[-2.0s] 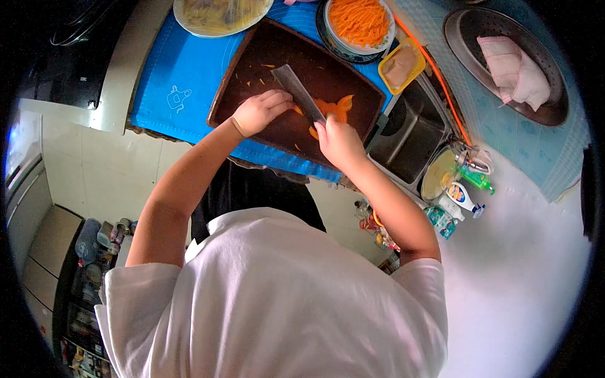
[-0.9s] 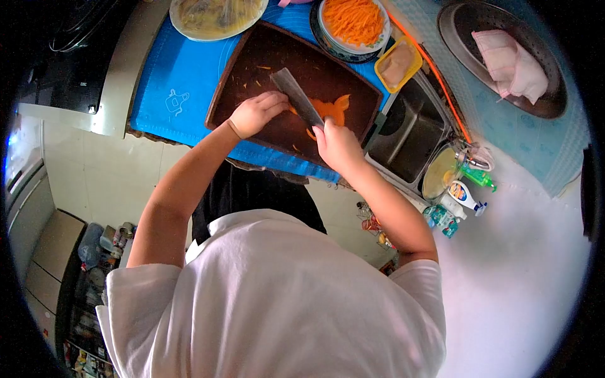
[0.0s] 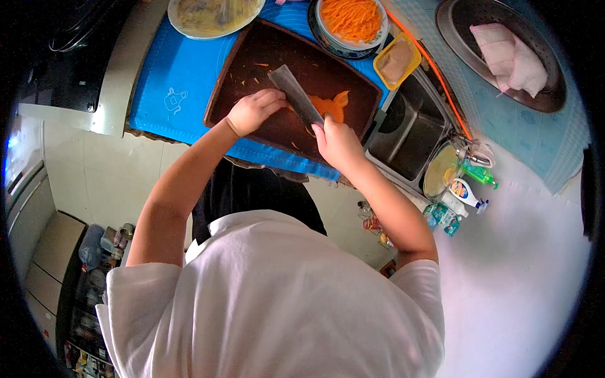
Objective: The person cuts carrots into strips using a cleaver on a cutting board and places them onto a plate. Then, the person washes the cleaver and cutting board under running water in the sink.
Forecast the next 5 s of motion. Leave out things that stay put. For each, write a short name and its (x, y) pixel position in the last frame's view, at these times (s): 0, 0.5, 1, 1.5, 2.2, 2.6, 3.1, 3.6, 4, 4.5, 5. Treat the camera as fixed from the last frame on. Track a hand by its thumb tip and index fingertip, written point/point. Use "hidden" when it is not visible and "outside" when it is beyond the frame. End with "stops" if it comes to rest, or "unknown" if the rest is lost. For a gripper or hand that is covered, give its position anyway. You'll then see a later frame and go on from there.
steel cleaver: (298, 97) (287, 84) (300, 98) (302, 100) (297, 100) (296, 99) (300, 86) (315, 131) (299, 161) (374, 121) (371, 114)
left hand: (271, 111)/(285, 103) (272, 111)/(286, 104) (272, 112)/(286, 103) (271, 112)/(285, 103) (271, 113)/(284, 105) (271, 110)/(285, 103) (275, 110)/(288, 104) (246, 81)/(245, 70) (324, 149)/(320, 128) (312, 80)/(310, 74) (318, 116)/(318, 107)
right hand: (315, 126)/(326, 128) (303, 112)/(316, 115) (319, 127)/(329, 130) (319, 128)/(329, 130) (310, 135)/(318, 137) (308, 133)/(318, 134) (314, 117)/(324, 118) (346, 165)/(347, 153) (335, 181)/(325, 170) (369, 161)/(376, 147) (355, 148)/(364, 133)

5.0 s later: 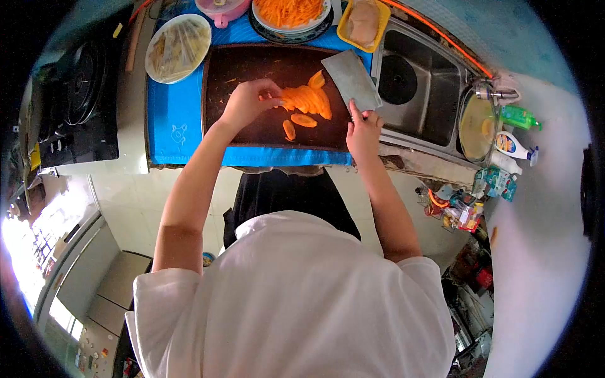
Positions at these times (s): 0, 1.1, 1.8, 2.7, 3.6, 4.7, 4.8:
pile of carrot slices: (302, 99) (279, 100) (303, 99) (297, 97) (308, 100) stops
left hand: (279, 103)/(278, 96) (266, 106)/(265, 95) (273, 104)/(274, 89) (274, 108)/(278, 96) (283, 109)/(284, 94) (297, 107)/(293, 79) (299, 110)/(296, 78)
right hand: (349, 123)/(350, 105) (275, 99)/(280, 96) (296, 136)/(300, 130) (285, 105)/(290, 103) (311, 126)/(312, 118) (319, 88)/(313, 80) (321, 86)/(317, 77)

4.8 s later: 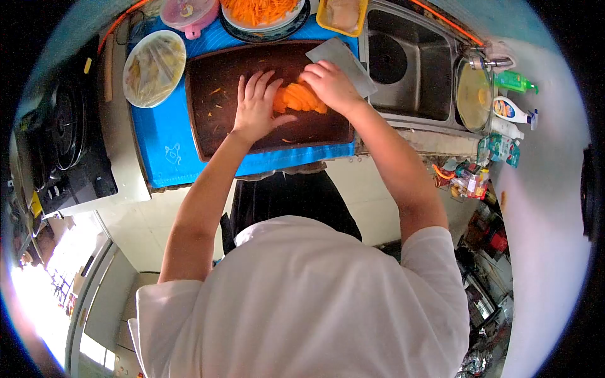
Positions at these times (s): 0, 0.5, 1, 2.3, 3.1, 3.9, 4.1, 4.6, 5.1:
steel cleaver: (347, 67) (347, 67) (347, 67) (350, 95) (302, 109) (348, 118) (363, 119) (372, 114) (368, 118)
pile of carrot slices: (299, 98) (308, 97) (307, 97) (305, 99) (268, 104) (298, 102) (303, 105) (279, 103) (277, 103)
carrot end slice: (303, 71) (320, 75) hidden hidden hidden hidden hidden hidden hidden
left hand: (292, 110)/(283, 78) (303, 108)/(302, 84) (301, 109)/(303, 83) (298, 118)/(308, 86) (267, 116)/(254, 81) (285, 118)/(282, 84) (299, 128)/(301, 80) (316, 120)/(323, 105) (329, 114)/(332, 84)
right hand: (311, 81)/(305, 73) (327, 76)/(323, 65) (302, 78)/(298, 72) (341, 142)/(355, 139) (292, 156)/(306, 156) (329, 165)/(343, 163) (346, 167)/(357, 166) (361, 158)/(374, 158) (359, 154)/(374, 149)

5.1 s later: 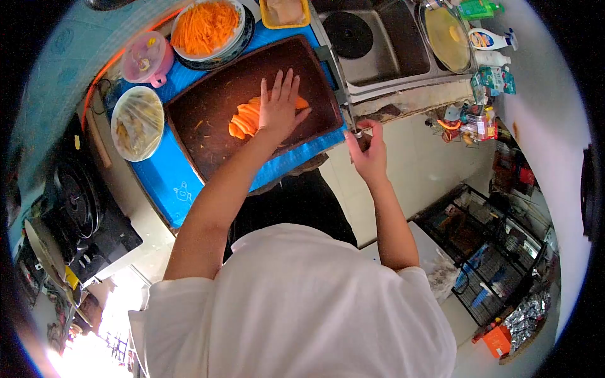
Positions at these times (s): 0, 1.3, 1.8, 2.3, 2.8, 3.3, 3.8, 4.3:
steel cleaver: (346, 96) (288, 93) (286, 91) (283, 91) (278, 86) (271, 86) stops
left hand: (308, 106)/(299, 78) (271, 116)/(284, 99) (273, 118)/(283, 100) (272, 117)/(281, 101) (275, 114)/(279, 99) (272, 117)/(275, 98) (273, 117)/(277, 102) (273, 111)/(275, 95)
right hand: (348, 134)/(361, 124) (316, 121)/(319, 115) (318, 115)/(322, 115) (312, 112)/(322, 112) (304, 105)/(314, 103) (300, 106)/(309, 104) (302, 104)/(311, 103) (302, 101)/(311, 99)

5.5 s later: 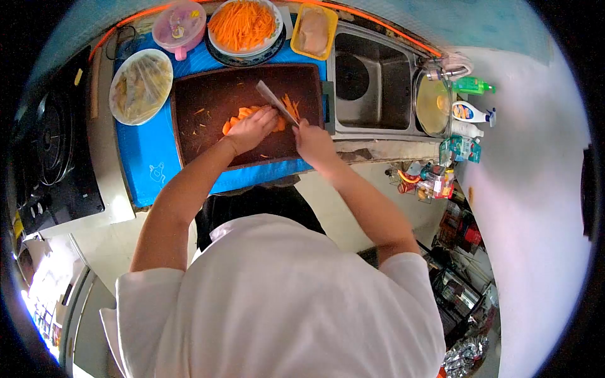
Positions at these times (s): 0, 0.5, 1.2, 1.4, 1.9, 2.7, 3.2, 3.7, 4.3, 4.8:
steel cleaver: (278, 104) (278, 101) (274, 102) (273, 105) (271, 103) (272, 105) (268, 103) (268, 105) (260, 104) (261, 104)
left hand: (266, 132)/(275, 119) (259, 132)/(273, 120) (258, 129)/(272, 117) (260, 130)/(271, 118) (257, 131)/(267, 119) (258, 127)/(267, 115) (251, 134)/(262, 124) stops
right hand: (294, 127)/(302, 128) (295, 126)/(304, 127) (293, 126)/(300, 127) (293, 130)/(299, 131) (292, 129)/(298, 130) (292, 129)/(300, 130) (283, 129)/(294, 130) (285, 130)/(294, 131) (279, 128)/(286, 129) (279, 131)/(288, 132)

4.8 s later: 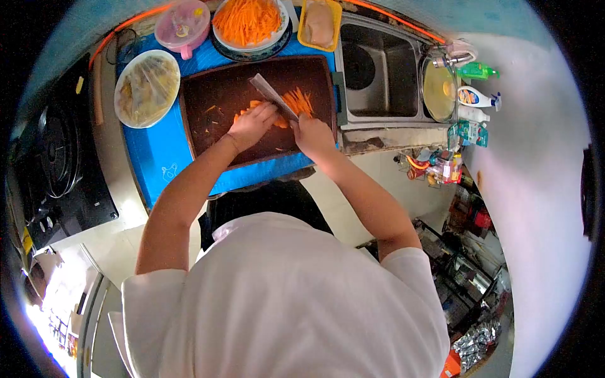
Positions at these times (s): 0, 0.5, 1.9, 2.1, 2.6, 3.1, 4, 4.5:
steel cleaver: (274, 98) (273, 105) (271, 106) (265, 98) (268, 101) (267, 98) (260, 99) (264, 102)
pile of carrot slices: (258, 107) (273, 115) (270, 116) (272, 116) (271, 118) stops
left hand: (266, 126)/(274, 115) (256, 129)/(270, 113) (257, 128)/(266, 115) (256, 128)/(265, 116) (254, 126)/(264, 114) (252, 130)/(265, 117) (251, 132)/(261, 120) (251, 130)/(259, 119)
right hand: (295, 125)/(303, 125) (301, 129)/(304, 128) (295, 129)/(300, 129) (288, 124)/(294, 124) (294, 124)/(299, 124) (285, 122)/(294, 122) (281, 124)/(290, 122) (286, 127)/(294, 125)

